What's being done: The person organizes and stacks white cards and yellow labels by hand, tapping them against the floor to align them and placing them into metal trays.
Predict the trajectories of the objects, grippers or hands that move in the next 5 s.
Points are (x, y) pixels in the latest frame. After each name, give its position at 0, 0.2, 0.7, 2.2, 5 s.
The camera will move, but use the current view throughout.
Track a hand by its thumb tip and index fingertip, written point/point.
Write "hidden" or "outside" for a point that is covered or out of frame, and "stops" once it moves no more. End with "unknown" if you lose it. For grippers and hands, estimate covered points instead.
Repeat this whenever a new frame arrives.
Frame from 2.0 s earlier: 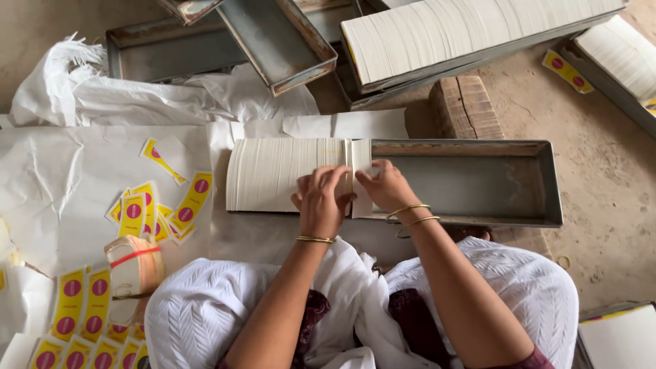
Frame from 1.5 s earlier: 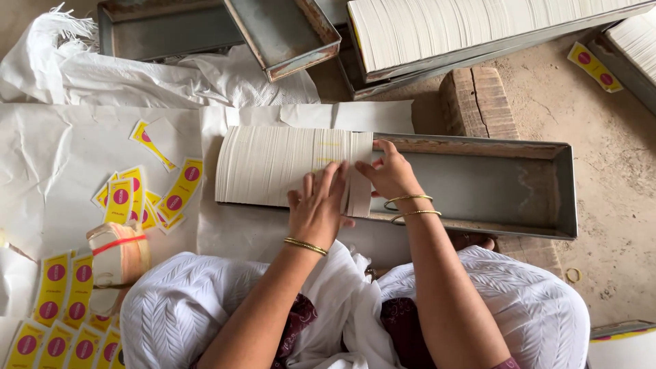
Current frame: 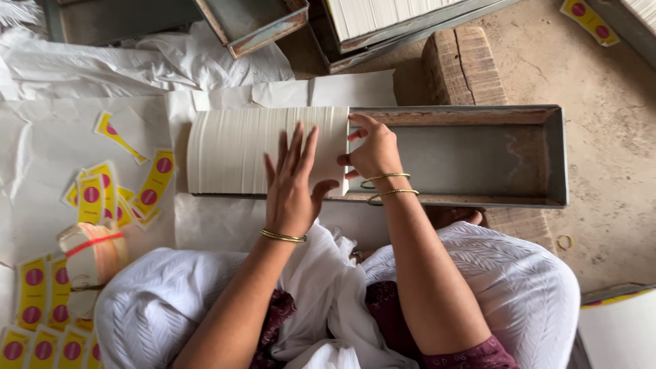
left hand: (338, 190)/(322, 133) (343, 192)/(332, 135) (337, 188)/(324, 133) (328, 144)/(314, 113) outside

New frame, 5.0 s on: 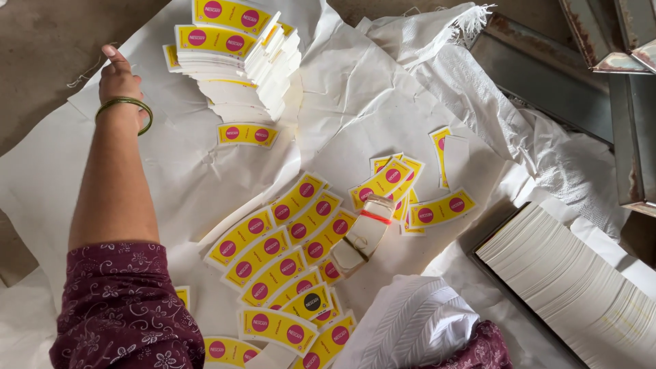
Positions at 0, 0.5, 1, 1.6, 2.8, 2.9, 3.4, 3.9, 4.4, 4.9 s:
thick stack of yellow-printed cards: (215, 51) (215, 51) (215, 51) (225, 48) (295, 214) (371, 272) outside outside outside outside
left hand: (105, 43)/(121, 65) (140, 74)/(139, 84) (134, 91)/(139, 99) (198, 18)/(204, 44) (289, 244)/(266, 198) (350, 302)/(325, 244) outside outside outside outside

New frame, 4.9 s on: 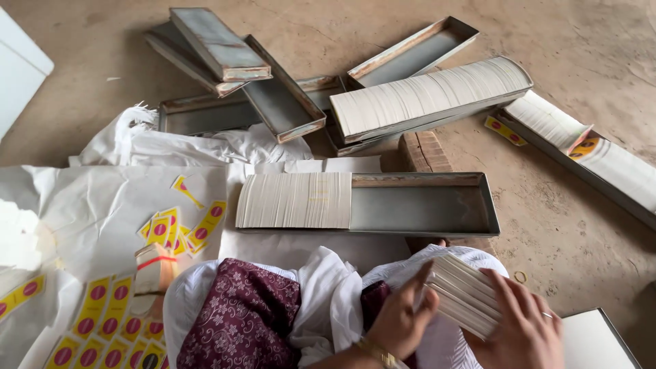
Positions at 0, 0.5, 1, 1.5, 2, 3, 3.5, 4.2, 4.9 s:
thick stack of yellow-printed cards: (463, 294) (458, 294) (471, 295) (477, 302) (476, 304) (496, 314) (495, 316) (464, 292) (481, 308)
left hand: (437, 284)/(431, 253) (430, 276)/(442, 245) (451, 306)/(486, 256) (451, 297)/(480, 261) (486, 343)/(485, 262) (457, 330)/(510, 270) (468, 331)/(514, 274) (402, 245)/(413, 219) (503, 353)/(501, 281)
right hand: (473, 332)/(493, 270) (457, 329)/(480, 269) (447, 325)/(493, 263) (468, 336)/(498, 273) (456, 334)/(499, 270) (504, 353)/(529, 277) (574, 318)/(544, 269) (456, 323)/(507, 274) (470, 330)/(506, 288)

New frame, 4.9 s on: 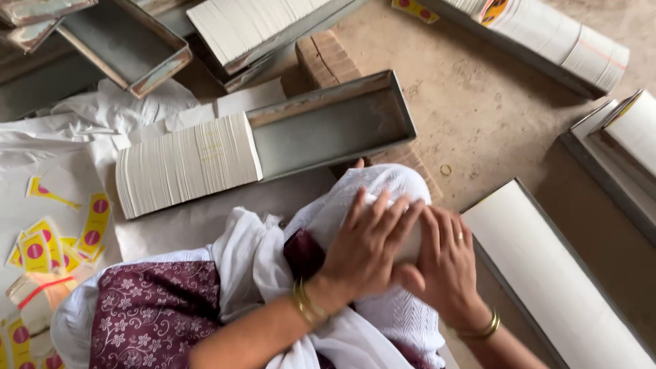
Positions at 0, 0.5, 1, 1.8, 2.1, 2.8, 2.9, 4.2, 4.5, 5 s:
thick stack of yellow-printed cards: (404, 232) (397, 235) (391, 221) (381, 225) (409, 232) (419, 237) (423, 237) (393, 223) (399, 214) (286, 127)
left hand: (423, 278)/(416, 200) (414, 283)/(403, 195) (374, 221)/(391, 178) (384, 254)/(331, 174) (392, 250)/(430, 199) (394, 258)/(432, 193) (400, 262)/(427, 192) (370, 250)/(399, 180) (368, 229)/(394, 162) (217, 185)/(195, 150)
right hand: (398, 255)/(424, 204) (389, 272)/(415, 205) (370, 254)/(402, 182) (365, 257)/(407, 192) (394, 283)/(415, 196) (504, 231)/(481, 176) (406, 292)/(456, 185) (384, 252)/(415, 193) (393, 247)/(412, 187) (277, 143)/(312, 130)

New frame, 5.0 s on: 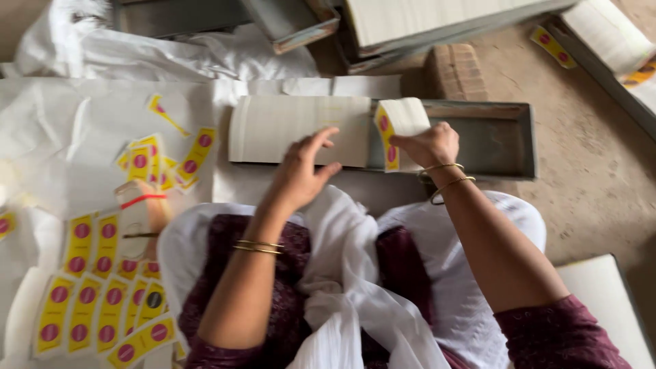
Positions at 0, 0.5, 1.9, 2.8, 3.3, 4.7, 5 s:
thick stack of yellow-printed cards: (403, 131) (395, 136) (389, 136) stops
left hand: (339, 167)/(334, 129) (355, 172)/(353, 145) (380, 172)/(375, 139) (400, 175)/(387, 128) (406, 152)/(386, 99) (372, 126)/(366, 96) (370, 143)/(364, 111)
right hand: (391, 144)/(424, 141) (380, 143)/(426, 128) (404, 145)/(405, 111) (401, 143)/(400, 108) (413, 145)/(401, 105) (399, 145)/(401, 115) (402, 145)/(400, 114)

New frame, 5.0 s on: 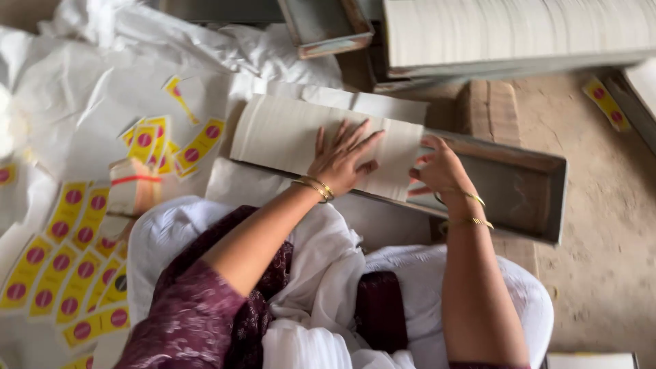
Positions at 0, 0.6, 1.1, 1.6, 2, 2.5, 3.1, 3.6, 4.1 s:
thick stack of yellow-printed cards: hidden outside outside outside outside (13, 216) outside (501, 349) (500, 335)
left hand: (375, 167)/(376, 131) outside outside outside outside (13, 271)/outside (398, 336)/(452, 286) (447, 316)/(525, 291) (447, 317)/(459, 255)
right hand: (411, 176)/(417, 141) (460, 162)/(457, 156) (292, 110)/(289, 103) outside/(19, 155) outside (74, 235)/(53, 156) outside/(524, 346) outside/(567, 323) outside/(557, 325)

